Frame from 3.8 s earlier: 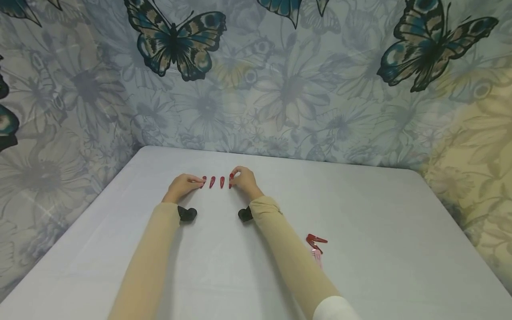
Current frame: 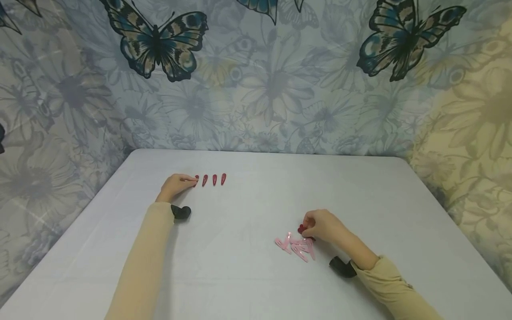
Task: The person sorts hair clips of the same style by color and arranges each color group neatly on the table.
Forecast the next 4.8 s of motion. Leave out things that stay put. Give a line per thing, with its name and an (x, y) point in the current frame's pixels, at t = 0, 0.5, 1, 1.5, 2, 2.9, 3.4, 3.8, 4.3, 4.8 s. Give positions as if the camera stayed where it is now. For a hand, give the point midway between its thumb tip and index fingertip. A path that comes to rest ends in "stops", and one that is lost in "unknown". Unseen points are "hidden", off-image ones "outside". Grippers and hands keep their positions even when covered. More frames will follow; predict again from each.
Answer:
red hair clip: (304, 233) (303, 234) (303, 227) (302, 215) (293, 193) (264, 182) (250, 182) (242, 178) (234, 177) (234, 178)
right hand: (312, 234) (309, 235) (308, 225) (307, 213) (301, 191) (271, 179) (258, 180) (249, 176) (242, 175) (241, 177)

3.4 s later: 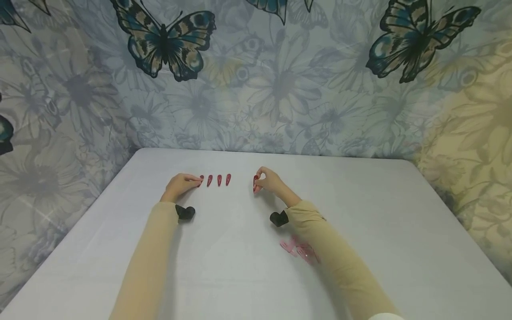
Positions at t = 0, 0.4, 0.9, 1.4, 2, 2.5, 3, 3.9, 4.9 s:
red hair clip: (255, 183) (247, 179) (239, 177) stops
red hair clip: (312, 232) (312, 232) (312, 232) (312, 232) (312, 232) (312, 232) (312, 232) (312, 232) (301, 215)
right hand: (263, 181) (255, 177) (248, 176) (247, 177) (247, 177) (254, 174) (281, 197) (317, 231) (307, 213)

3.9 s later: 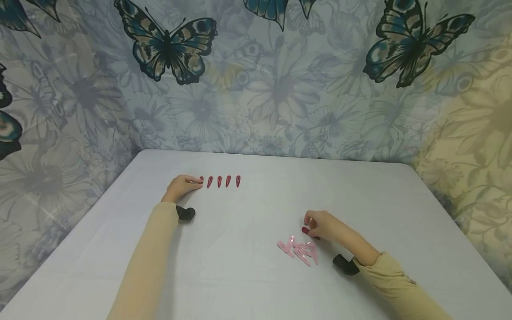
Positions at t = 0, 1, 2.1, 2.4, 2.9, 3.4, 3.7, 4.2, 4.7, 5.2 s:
red hair clip: (310, 233) (299, 216) (266, 194) (260, 191) (251, 188) (249, 182) stops
right hand: (314, 232) (305, 214) (272, 192) (266, 189) (258, 185) (256, 181) (254, 180) (253, 179) (254, 179) (262, 175)

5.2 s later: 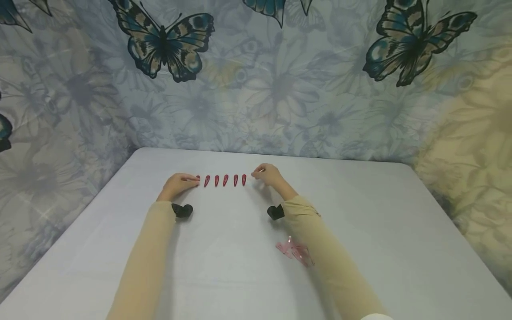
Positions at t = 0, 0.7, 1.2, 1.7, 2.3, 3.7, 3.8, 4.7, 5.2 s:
pink hair clip: (283, 249) (283, 249) (283, 249) (283, 249) (280, 248) (277, 242) (274, 238) (203, 204) (195, 199)
left hand: (203, 181) (211, 178) (264, 218) (283, 237) (285, 244) (284, 240) (281, 236) (211, 202) (200, 198)
right hand: (260, 175) (285, 200) (298, 225) (297, 238) stops

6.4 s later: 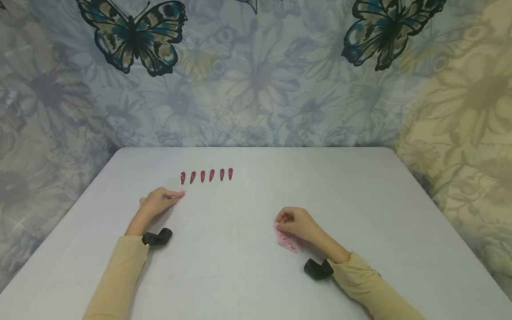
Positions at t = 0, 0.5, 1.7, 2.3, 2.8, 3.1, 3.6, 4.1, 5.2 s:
pink hair clip: (277, 230) (277, 229) (276, 223) (261, 196) (227, 189) (211, 191) (194, 196) (190, 195) (187, 194)
right hand: (285, 227) (286, 227) (285, 217) (266, 194) (233, 188) (217, 188) (201, 190) (197, 192) (194, 192)

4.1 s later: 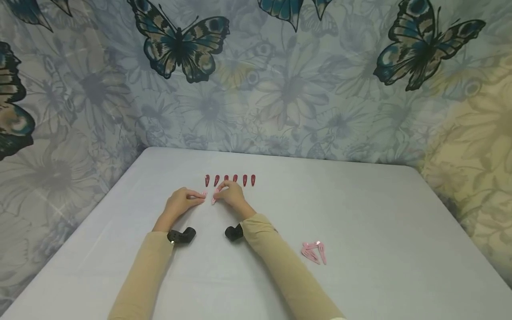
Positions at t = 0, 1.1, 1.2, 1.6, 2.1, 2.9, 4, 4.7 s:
right hand: (222, 195) (219, 194) (219, 194) (219, 194) (224, 190) (267, 191) (323, 227) (329, 249)

